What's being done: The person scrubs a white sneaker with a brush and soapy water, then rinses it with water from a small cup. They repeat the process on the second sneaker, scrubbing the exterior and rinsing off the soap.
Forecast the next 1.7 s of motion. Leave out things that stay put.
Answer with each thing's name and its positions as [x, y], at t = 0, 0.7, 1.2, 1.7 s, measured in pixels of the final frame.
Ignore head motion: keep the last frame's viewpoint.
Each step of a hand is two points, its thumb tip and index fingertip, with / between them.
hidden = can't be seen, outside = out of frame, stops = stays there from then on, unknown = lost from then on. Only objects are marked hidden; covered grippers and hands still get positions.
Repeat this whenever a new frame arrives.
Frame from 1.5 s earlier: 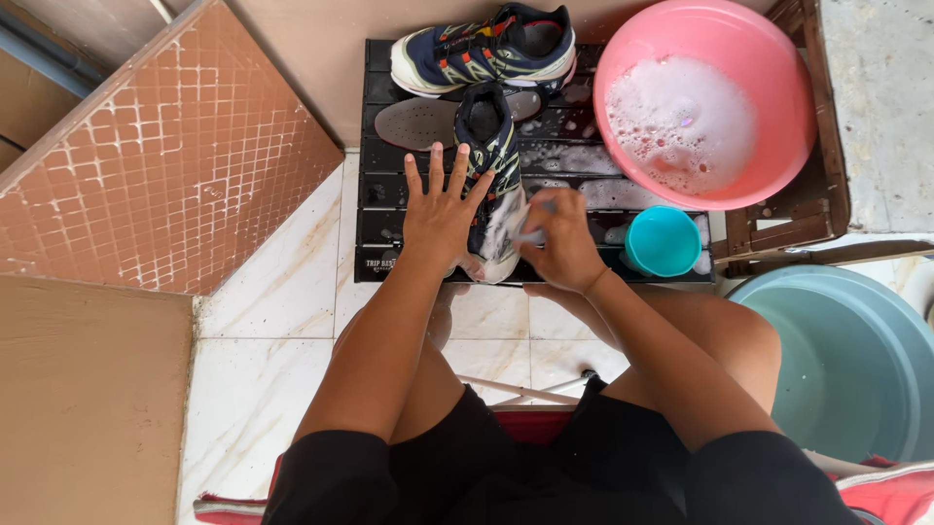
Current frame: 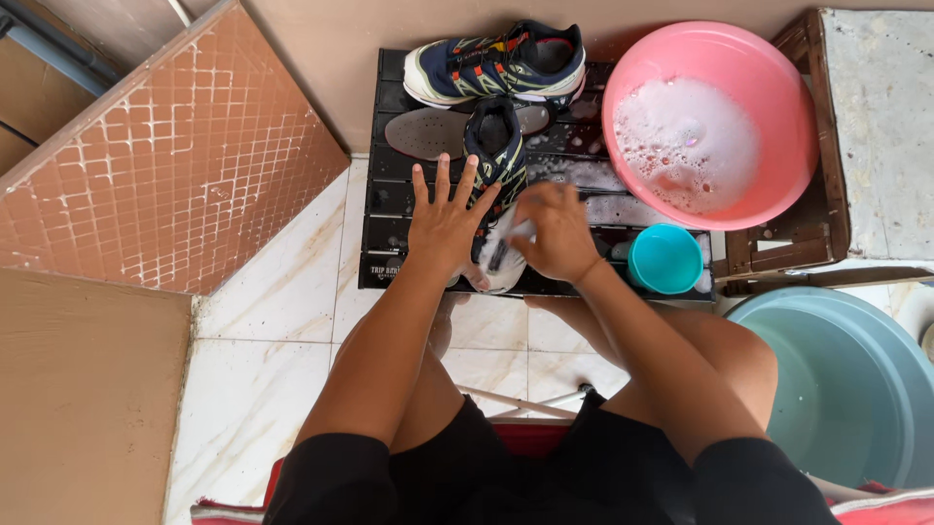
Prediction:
small scrubbing brush: [520, 232] [507, 265] [513, 283] [529, 264]
right hand: [510, 241]/[517, 229] [491, 289]/[497, 276] [505, 308]/[498, 289] [519, 283]/[510, 261]

